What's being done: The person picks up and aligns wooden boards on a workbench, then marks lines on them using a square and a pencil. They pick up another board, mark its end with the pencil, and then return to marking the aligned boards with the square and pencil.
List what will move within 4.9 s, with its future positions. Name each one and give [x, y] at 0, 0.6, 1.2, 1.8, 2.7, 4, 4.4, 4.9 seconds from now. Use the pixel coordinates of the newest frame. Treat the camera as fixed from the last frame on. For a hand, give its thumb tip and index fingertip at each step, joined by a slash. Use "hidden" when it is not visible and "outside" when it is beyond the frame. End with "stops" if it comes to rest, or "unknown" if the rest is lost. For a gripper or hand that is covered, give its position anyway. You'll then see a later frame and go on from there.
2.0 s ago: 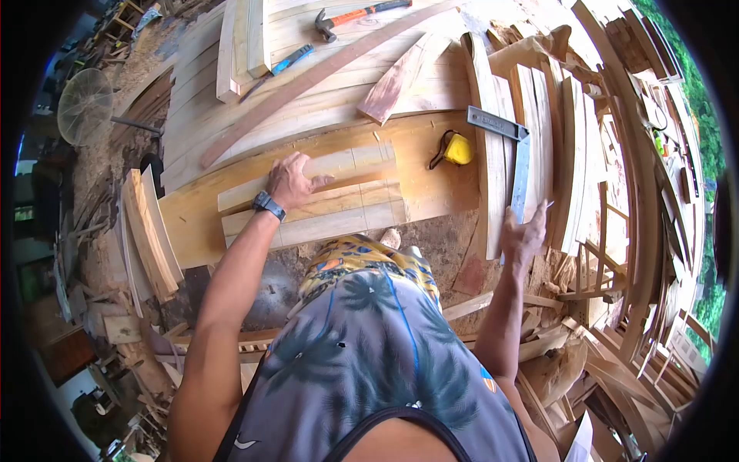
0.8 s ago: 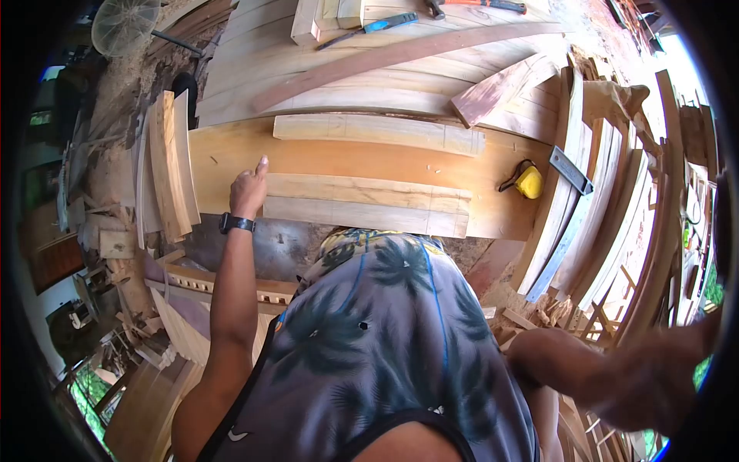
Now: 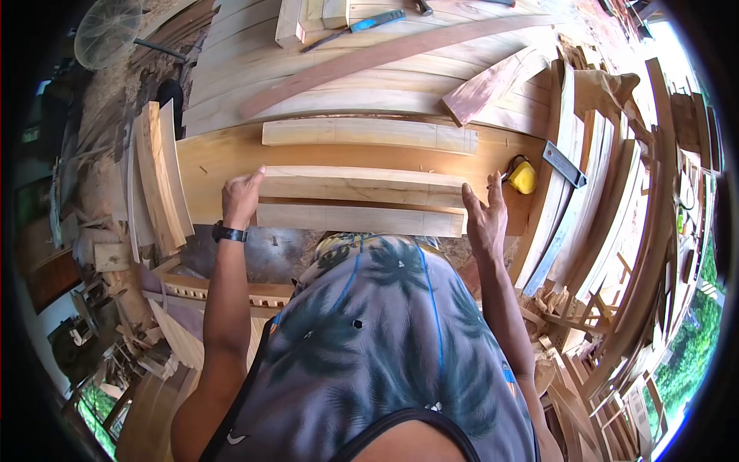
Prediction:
thin pencil: [503, 178] [506, 175] [506, 174] [504, 174] [505, 172] [491, 204] [486, 207] [496, 209]
left hand: [263, 166]/[256, 181] [261, 163]/[257, 171] [263, 162]/[259, 172] [263, 158]/[260, 170] [263, 155]/[259, 173] [247, 194]/[255, 199] [266, 192]/[262, 203] [268, 196]/[257, 216]
right hand: [464, 185]/[500, 172] [471, 184]/[499, 170] [471, 185]/[500, 169] [470, 185]/[501, 167] [470, 184]/[497, 167] [465, 244]/[489, 201] [456, 237]/[482, 203] [459, 240]/[490, 204]

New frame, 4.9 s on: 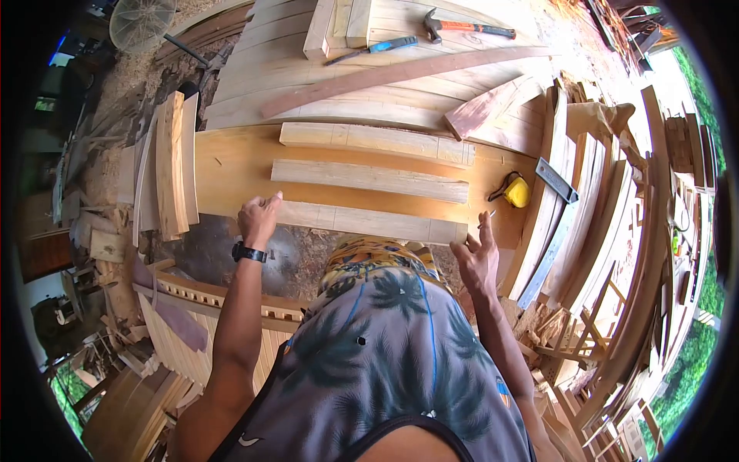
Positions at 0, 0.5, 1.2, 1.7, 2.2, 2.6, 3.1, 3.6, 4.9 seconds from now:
pale wooden board with dark grain: [371, 178] [371, 178] [371, 178] [371, 178] [371, 178] [371, 178] [376, 164] stops
metal try square: [565, 219] [565, 219] [565, 219] [565, 221] [567, 221] [562, 235] [457, 251] [413, 228] [406, 229]
thin pencil: [491, 215] [501, 224] [518, 232] [571, 266] [577, 268] [566, 279] [466, 304] [422, 279] [434, 248]
left hand: [278, 189]/[265, 208] [275, 196]/[272, 198] [272, 203]/[261, 187] [393, 229]/[396, 201] [390, 234]/[403, 209] [382, 205]/[377, 188] [361, 178]/[369, 151] [398, 209]/[394, 183] [399, 216]/[396, 184]
right hand: [455, 243]/[485, 212] [468, 238]/[498, 217] [478, 244]/[512, 224] [541, 265]/[572, 259] [548, 264]/[579, 261] [536, 287]/[568, 273] [432, 322]/[463, 301] [392, 299]/[418, 280] [439, 259]/[437, 248]

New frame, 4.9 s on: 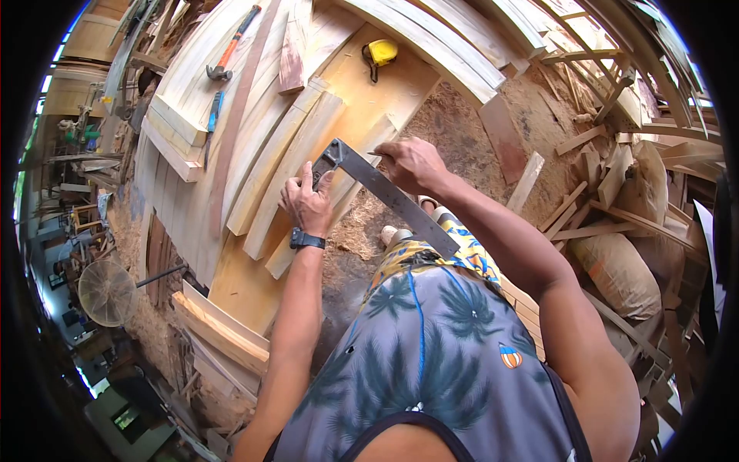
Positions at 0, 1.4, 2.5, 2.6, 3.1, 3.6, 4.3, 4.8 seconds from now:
metal try square: [364, 172] [383, 151] [382, 150] [380, 149] [367, 163] [361, 171] stops
thin pencil: [375, 154] [438, 156] [426, 162] [426, 171] [408, 182] [386, 167] [356, 146] hidden
left hand: [332, 172]/[309, 160] [350, 148]/[325, 144] [348, 148]/[323, 145] [348, 147]/[323, 143] [336, 161]/[312, 164] [331, 170]/[306, 169] stops
right hand: [386, 153]/[380, 151] [452, 157]/[441, 152] [445, 162]/[429, 161] [437, 171]/[426, 168] [412, 203]/[411, 182] [407, 204]/[407, 186] [373, 149]/[362, 144] [407, 191]/[410, 188]

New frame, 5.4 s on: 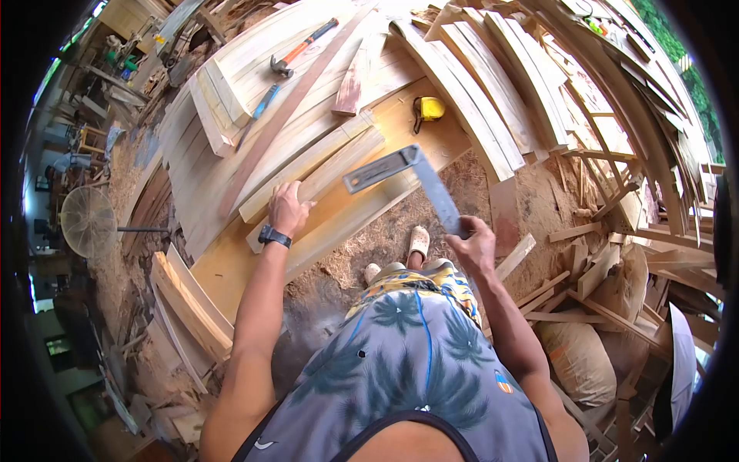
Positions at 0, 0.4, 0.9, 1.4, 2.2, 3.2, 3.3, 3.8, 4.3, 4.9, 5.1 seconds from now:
pale wooden board with dark grain: [318, 184] [346, 208] [359, 211] stops
metal try square: [426, 179] [481, 152] [399, 180] [381, 191] [381, 184] [383, 184] [384, 185] [404, 170] [406, 168] [406, 167] [408, 176]
thin pencil: hidden hidden hidden hidden [399, 174] [390, 175] [409, 199] [419, 161] [413, 154] [443, 190] [459, 180]
left hand: [311, 200]/[299, 182] [332, 229]/[319, 207] [342, 195]/[312, 170] [355, 191]/[344, 166] [359, 192]/[351, 167] [359, 195]/[352, 168] [359, 195]/[352, 168] [380, 178]/[371, 153] stops
right hand: [450, 234]/[461, 218] [482, 217]/[491, 206] [429, 240]/[440, 221] [425, 242]/[425, 228] [408, 183]/[403, 172] [402, 184]/[394, 174] [418, 199]/[411, 193] [428, 169]/[423, 158] [423, 161]/[418, 151] [452, 193]/[445, 190] [442, 206]/[444, 202]

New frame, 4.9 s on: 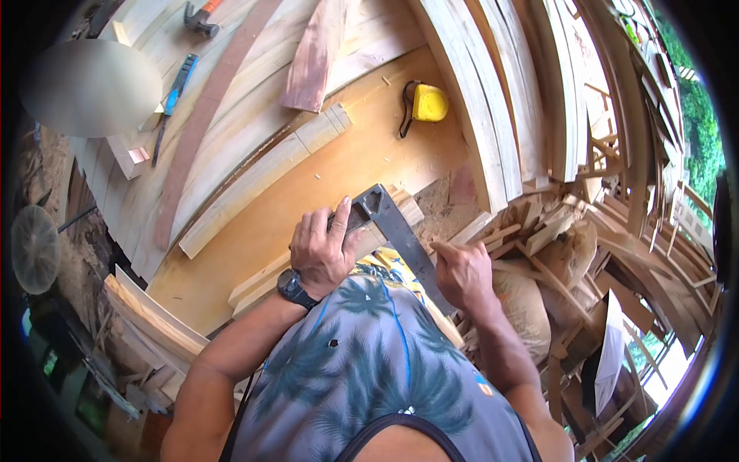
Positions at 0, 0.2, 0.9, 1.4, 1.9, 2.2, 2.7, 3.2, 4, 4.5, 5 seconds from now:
pale wooden board with dark grain: [365, 240] [365, 240] [310, 257] [286, 236] [296, 238] [299, 234] [324, 276] [154, 89] [123, 18] [127, 38] [126, 38]
pale wooden board: [319, 254] [319, 254] [319, 254] [319, 254] [313, 256] [311, 247] [341, 281] [166, 60] [145, 16] [148, 27] [145, 30]
metal try square: [395, 228] [393, 227] [524, 132] [516, 131] stops
thin pencil: [432, 245] [452, 232] [512, 191] [543, 168] [543, 172] hidden hidden hidden hidden hidden hidden
left hand: [360, 228]/[348, 193] [357, 230]/[346, 195] [307, 283]/[287, 244] [293, 235]/[277, 209] [316, 280]/[278, 225] [305, 270]/[284, 223] [334, 292]/[312, 263] [147, 29]/[164, 34] [156, 7]/[123, 24] [160, 21]/[125, 40] [160, 24]/[125, 38]
right hand: [443, 255]/[434, 244] [427, 260]/[428, 248] [515, 173]/[521, 157] [509, 170]/[535, 154] [504, 181]/[532, 159] [501, 185]/[531, 163] [499, 185]/[530, 164] [502, 179]/[532, 160] [491, 182]/[523, 165] stops

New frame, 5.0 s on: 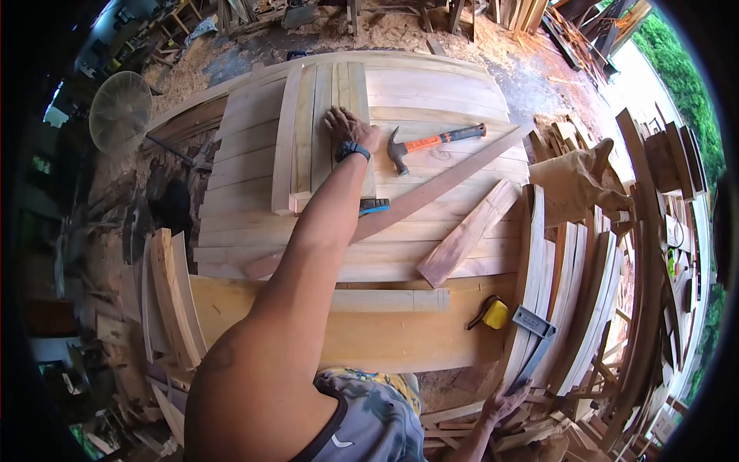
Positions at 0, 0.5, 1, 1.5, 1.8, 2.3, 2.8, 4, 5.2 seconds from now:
pale wooden board with dark grain: [343, 104] [341, 133] [341, 133] [341, 133] [341, 133] [341, 133] [341, 133] [341, 133] [343, 124]
pale wooden board: [360, 115] [361, 134] [361, 134] [361, 134] [361, 134] [361, 134] [361, 134] [361, 134] [357, 112]
metal try square: [538, 350] [539, 353] [536, 370] [536, 370] [536, 370] [538, 365] [549, 357] [556, 344] [556, 350]
thin pencil: hidden hidden hidden hidden outside [527, 405] [541, 401] hidden hidden
left hand: [371, 123]/[341, 102] [388, 240]/[383, 229] [421, 407]/[421, 404] [416, 413]/[414, 409] [429, 414]/[426, 410] [438, 404]/[436, 399] [445, 398]/[442, 392] [378, 191]/[332, 177] [353, 127]/[354, 111]

